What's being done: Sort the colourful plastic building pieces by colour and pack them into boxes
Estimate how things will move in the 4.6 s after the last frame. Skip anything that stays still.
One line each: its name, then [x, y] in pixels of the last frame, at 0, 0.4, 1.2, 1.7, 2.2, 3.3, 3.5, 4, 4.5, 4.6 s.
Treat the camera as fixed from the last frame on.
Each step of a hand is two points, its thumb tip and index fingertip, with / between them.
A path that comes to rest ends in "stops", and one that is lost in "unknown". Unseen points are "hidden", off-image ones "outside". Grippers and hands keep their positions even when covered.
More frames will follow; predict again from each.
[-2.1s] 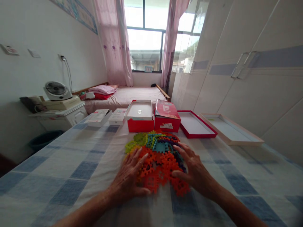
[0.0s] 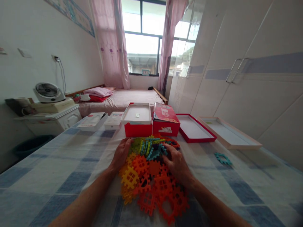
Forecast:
teal building piece: [163, 150] [163, 156] [203, 145] [212, 153] [212, 153] [212, 153] [212, 153] hidden hidden hidden
teal building piece: hidden [149, 150] [149, 150] [149, 150] [149, 150] [150, 150] [154, 147] [212, 150] [206, 150] [206, 150]
left hand: [130, 139]/[135, 141] [130, 139]/[134, 142] [130, 139]/[135, 142] [130, 139]/[135, 142] [130, 140]/[135, 142] [130, 140]/[136, 143] [131, 140]/[136, 143] [131, 141]/[136, 141] [136, 143]/[140, 143] [136, 143]/[140, 143]
right hand: [164, 155]/[161, 144] [166, 154]/[162, 153] [205, 142]/[201, 140] [184, 141]/[180, 138] [168, 146]/[165, 138] [157, 143]/[154, 143] [159, 141]/[157, 142] [220, 146]/[215, 143] [150, 145]/[155, 145] [152, 144]/[154, 146]

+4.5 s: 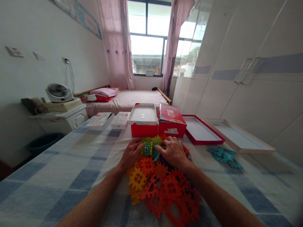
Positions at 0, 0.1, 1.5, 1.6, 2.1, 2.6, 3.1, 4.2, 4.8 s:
small bunch of teal pieces: [156, 150] [156, 150] [158, 163] [159, 160] [221, 151] [223, 155] stops
teal building pieces: hidden hidden [147, 150] [147, 150] [147, 150] [147, 150] [149, 149] [167, 139] [190, 147]
right hand: [157, 146]/[162, 146] [159, 145]/[161, 147] [160, 161]/[159, 158] [162, 157]/[161, 155] [222, 145]/[222, 143] [163, 149]/[154, 141] [152, 155]/[151, 142] [172, 138]/[171, 138] [197, 142]/[193, 141]

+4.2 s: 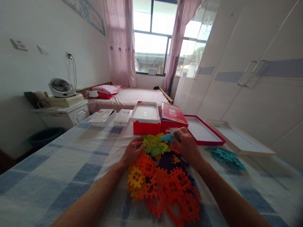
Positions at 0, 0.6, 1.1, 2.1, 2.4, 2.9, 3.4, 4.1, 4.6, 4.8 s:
teal building pieces: [169, 138] [191, 146] [208, 153] stops
left hand: [146, 143]/[147, 147] [144, 142]/[146, 146] [145, 142]/[147, 143] [143, 141]/[146, 142] [144, 141]/[146, 143] [143, 140]/[146, 142] [142, 138]/[146, 141] [136, 134]/[144, 141] [143, 139]/[145, 144] [145, 143]/[146, 143]
right hand: [174, 137]/[173, 137] [198, 142]/[194, 141] [179, 146]/[176, 141] [174, 142]/[175, 145] [167, 141]/[169, 145] [170, 138]/[168, 136] [215, 147]/[216, 141] [152, 186]/[143, 173] [155, 150]/[161, 144] [163, 147]/[162, 143]

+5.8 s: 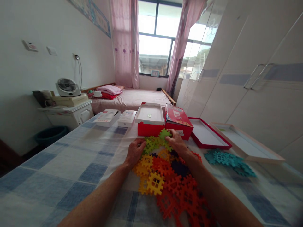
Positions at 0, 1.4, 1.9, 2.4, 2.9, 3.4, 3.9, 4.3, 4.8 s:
bunch of lime green pieces: [161, 137] [218, 149] [281, 186] stops
left hand: [147, 142]/[147, 142] [145, 142]/[144, 141] [146, 142]/[145, 141] [141, 139]/[141, 140] [141, 140]/[142, 143] [141, 140]/[142, 142] [137, 138]/[139, 140] [140, 141]/[141, 141] [140, 141]/[142, 140]
right hand: [166, 138]/[164, 133] [220, 147]/[219, 144] [285, 177]/[294, 179] [175, 143]/[172, 138] [168, 137]/[166, 137] [168, 149]/[167, 145] [169, 141]/[170, 142] [153, 140]/[153, 138] [150, 143]/[151, 140]

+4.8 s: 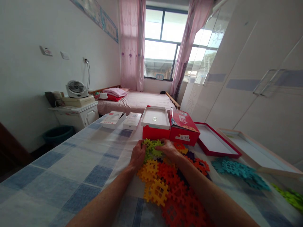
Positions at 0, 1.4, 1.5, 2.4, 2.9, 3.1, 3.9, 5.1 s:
bunch of lime green pieces: [152, 149] [302, 194] [291, 192] stops
small lime green pieces: hidden [155, 150] [155, 150] [156, 150] [157, 150] [156, 145] [145, 148] outside
left hand: [145, 144]/[148, 144] [146, 142]/[146, 142] [147, 142]/[147, 143] [138, 138]/[142, 140] [139, 138]/[143, 140] [137, 138]/[142, 139] [134, 138]/[140, 139] [138, 138]/[141, 141]
right hand: [155, 148]/[156, 144] [302, 184]/outside [299, 185]/outside [158, 151]/[151, 145] [160, 156]/[155, 147] [154, 150]/[155, 144] [148, 150]/[146, 145] outside

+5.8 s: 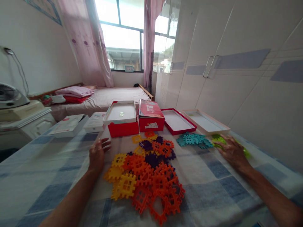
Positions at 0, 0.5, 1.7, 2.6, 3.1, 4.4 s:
bunch of orange pieces: [170, 186] [170, 186] [171, 175] [159, 179] [169, 177] [225, 169]
left hand: [100, 138]/[108, 140] [101, 138]/[109, 139] [105, 139]/[112, 140] [107, 140]/[115, 141] stops
right hand: [219, 147]/[214, 143] [190, 190]/[182, 163] [168, 171]/[167, 168] [158, 175]/[155, 173] [164, 172]/[164, 171] [193, 167]/[190, 160]

